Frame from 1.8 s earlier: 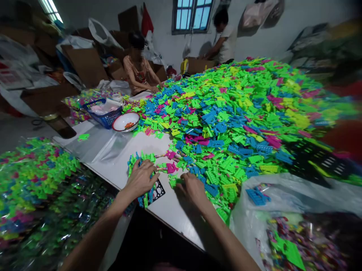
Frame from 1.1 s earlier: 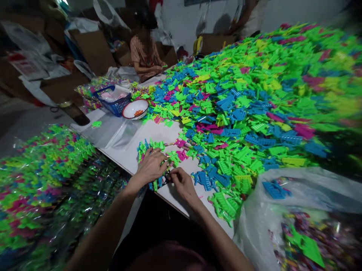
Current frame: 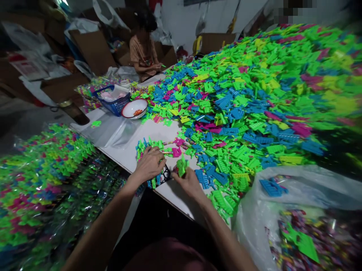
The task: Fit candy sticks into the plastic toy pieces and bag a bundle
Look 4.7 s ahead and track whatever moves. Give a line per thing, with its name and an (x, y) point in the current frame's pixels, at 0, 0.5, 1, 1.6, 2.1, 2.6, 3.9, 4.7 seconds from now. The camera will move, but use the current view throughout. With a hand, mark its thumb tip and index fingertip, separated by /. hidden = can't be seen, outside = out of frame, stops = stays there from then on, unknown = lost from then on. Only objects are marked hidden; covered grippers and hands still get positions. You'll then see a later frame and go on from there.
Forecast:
black perforated tray with bundle of colorful toys: (153, 169) (153, 166) (155, 174) (156, 174) (155, 175) (159, 175) stops
green plastic toy piece: (182, 166) (164, 170) hidden hidden hidden hidden hidden hidden
pink plastic toy piece: (176, 152) (176, 152) (178, 153) (179, 153) (169, 142) hidden hidden hidden
green plastic toy piece: hidden hidden hidden hidden hidden (166, 143) (173, 151) hidden
left hand: (165, 159)/(164, 162) (171, 168)/(166, 162) (172, 180)/(168, 173) (164, 140)/(161, 144) (165, 141)/(162, 143) (162, 141)/(161, 143) (165, 142)/(165, 144) (166, 144)/(165, 144)
right hand: (171, 173)/(172, 172) (168, 179)/(165, 178) (173, 154)/(169, 153) (179, 161)/(181, 162) (162, 154)/(162, 155) (168, 146)/(165, 146) (167, 159)/(167, 161) (177, 150)/(178, 149)

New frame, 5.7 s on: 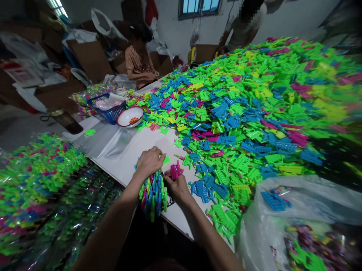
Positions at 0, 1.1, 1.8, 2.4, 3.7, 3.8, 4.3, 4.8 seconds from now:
green plastic toy piece: hidden (171, 170) (172, 179) hidden hidden hidden hidden hidden
blue plastic toy piece: hidden hidden hidden hidden (171, 181) (171, 180) (162, 183) hidden
blue plastic toy piece: hidden hidden hidden hidden (197, 190) (197, 190) (197, 190) (175, 178)

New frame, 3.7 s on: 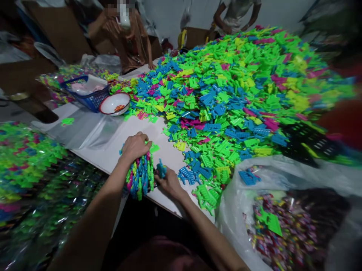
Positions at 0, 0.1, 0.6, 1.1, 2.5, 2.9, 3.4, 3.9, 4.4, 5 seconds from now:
blue plastic toy piece: (161, 169) (161, 168) (153, 172) hidden hidden hidden hidden hidden hidden hidden
blue plastic toy piece: (187, 175) (187, 175) (187, 175) (165, 166) hidden hidden hidden hidden hidden hidden
yellow plastic toy piece: (181, 146) (181, 146) (181, 146) (181, 146) (184, 155) (194, 183) (195, 191) (188, 196) (188, 198) (187, 205)
wrapped candy stick: hidden hidden hidden hidden hidden (302, 202) (222, 202) (204, 200) (201, 201) (199, 208)
left hand: (150, 142)/(147, 143) (150, 142)/(147, 144) (151, 141)/(147, 143) (149, 142)/(147, 143) (188, 152)/(185, 151) (209, 192)/(198, 169) (202, 195)/(196, 179) (195, 200)/(190, 185) (195, 203)/(191, 189) (195, 207)/(193, 196)
right hand: (156, 177)/(156, 176) (156, 177)/(155, 176) (157, 178)/(154, 176) (156, 171)/(156, 175) (188, 158)/(187, 156) (295, 207)/(297, 199) (218, 202)/(215, 198) (202, 204)/(202, 198) (203, 204)/(201, 199) (199, 209)/(197, 205)

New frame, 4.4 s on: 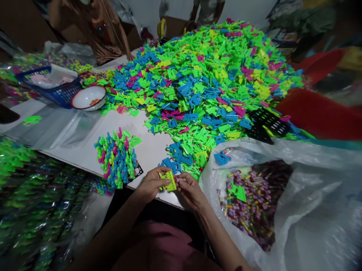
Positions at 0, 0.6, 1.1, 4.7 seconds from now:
black perforated tray with bundle of colorful toys: (117, 158) (117, 158) (117, 158) (139, 155)
yellow plastic toy piece: (169, 181) (168, 187) (160, 190) hidden
wrapped candy stick: (178, 181) (178, 187) (171, 189) hidden
left hand: (172, 182)/(170, 171) (173, 186)/(173, 178) (163, 187)/(165, 182) (76, 97)/(73, 102)
right hand: (179, 182)/(180, 179) (177, 188)/(176, 186) (169, 191)/(167, 190) (159, 145)/(159, 146)

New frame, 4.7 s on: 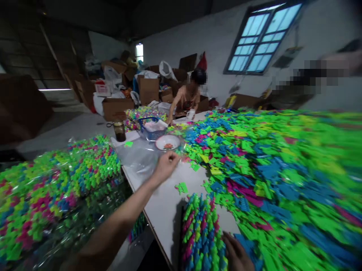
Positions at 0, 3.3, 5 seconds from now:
black perforated tray with bundle of colorful toys: (202, 235) outside outside
clear plastic bag: hidden (178, 205) (200, 229)
left hand: (179, 155)/(176, 159) outside unknown
right hand: (225, 231)/(221, 229) (196, 181)/(194, 179) (210, 245)/(201, 238)

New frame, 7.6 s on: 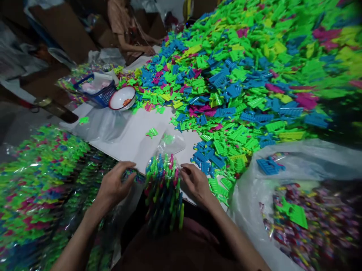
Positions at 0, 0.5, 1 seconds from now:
black perforated tray with bundle of colorful toys: (163, 193) (164, 195) (162, 201)
clear plastic bag: (166, 158) (166, 164) (163, 167)
left hand: (136, 172)/(138, 166) (144, 187)/(147, 188) (139, 210)/(139, 216)
right hand: (182, 173)/(179, 167) (183, 196)/(182, 198) (184, 214)/(187, 218)

